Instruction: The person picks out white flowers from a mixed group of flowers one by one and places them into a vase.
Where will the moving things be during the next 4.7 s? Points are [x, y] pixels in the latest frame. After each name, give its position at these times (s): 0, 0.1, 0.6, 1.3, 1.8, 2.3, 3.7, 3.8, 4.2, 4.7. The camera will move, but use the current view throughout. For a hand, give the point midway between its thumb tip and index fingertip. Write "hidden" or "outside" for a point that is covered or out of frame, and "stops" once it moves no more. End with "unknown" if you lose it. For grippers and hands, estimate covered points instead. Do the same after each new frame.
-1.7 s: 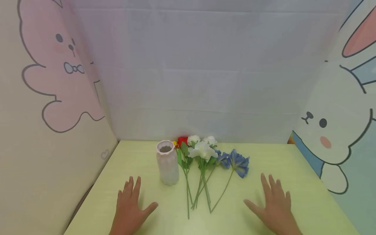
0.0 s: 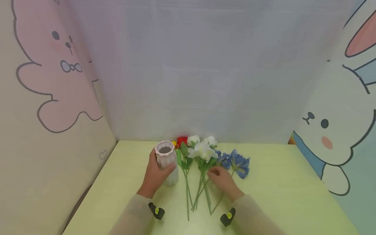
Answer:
white iris flower: [203, 154] [203, 154] [202, 155] [200, 154] [202, 153] [202, 151] [205, 139] [205, 140] [204, 138] [206, 135]
right hand: [207, 171] [207, 172] [201, 170] [201, 170] [201, 166] [199, 163] [206, 152] stops

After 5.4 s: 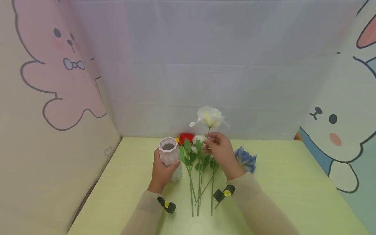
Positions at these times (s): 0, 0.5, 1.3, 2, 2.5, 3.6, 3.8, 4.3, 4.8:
white iris flower: [210, 123] [206, 117] [199, 101] [199, 95] [190, 103] [178, 113] [176, 113] [172, 117] [160, 129]
right hand: [204, 138] [199, 132] [191, 118] [187, 111] [182, 117] [172, 126] [172, 126] [170, 130] [164, 138]

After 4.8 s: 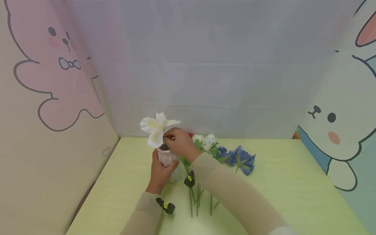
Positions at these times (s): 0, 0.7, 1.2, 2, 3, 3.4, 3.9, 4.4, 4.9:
white iris flower: [159, 129] [159, 139] [163, 144] stops
white rose with leafy stem: [199, 148] [199, 148] [199, 148] [199, 148] [199, 148] [200, 157] stops
right hand: [163, 138] [166, 139] [172, 142] [192, 147] [199, 169] [198, 172] stops

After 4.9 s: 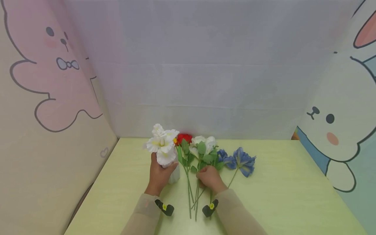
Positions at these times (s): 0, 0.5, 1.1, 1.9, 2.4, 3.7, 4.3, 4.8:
white rose with leafy stem: [200, 159] [200, 154] [199, 150] [196, 141] [191, 135] [191, 109] [204, 91] [216, 87]
right hand: [197, 176] [198, 174] [197, 171] [194, 163] [192, 157] [184, 126] [189, 112] [198, 102]

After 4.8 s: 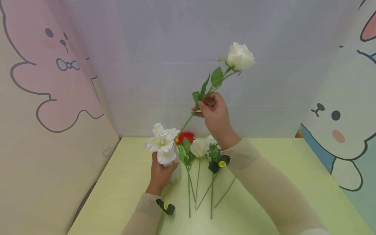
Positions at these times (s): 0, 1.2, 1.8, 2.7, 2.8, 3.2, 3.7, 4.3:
white rose with leafy stem: [216, 85] [202, 103] [197, 109] [179, 114] [178, 115] [172, 117] [171, 118] [164, 127]
right hand: [198, 100] [187, 119] [181, 123] [171, 131] [170, 132] [170, 134] [169, 129] [169, 140]

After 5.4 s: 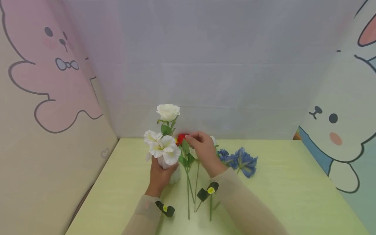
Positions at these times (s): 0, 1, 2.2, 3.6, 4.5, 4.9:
white iris flower: [196, 155] [196, 155] [196, 155] [203, 153] [203, 139] [197, 129]
right hand: [185, 138] [209, 163] [194, 177] [196, 173] [195, 159] [193, 151]

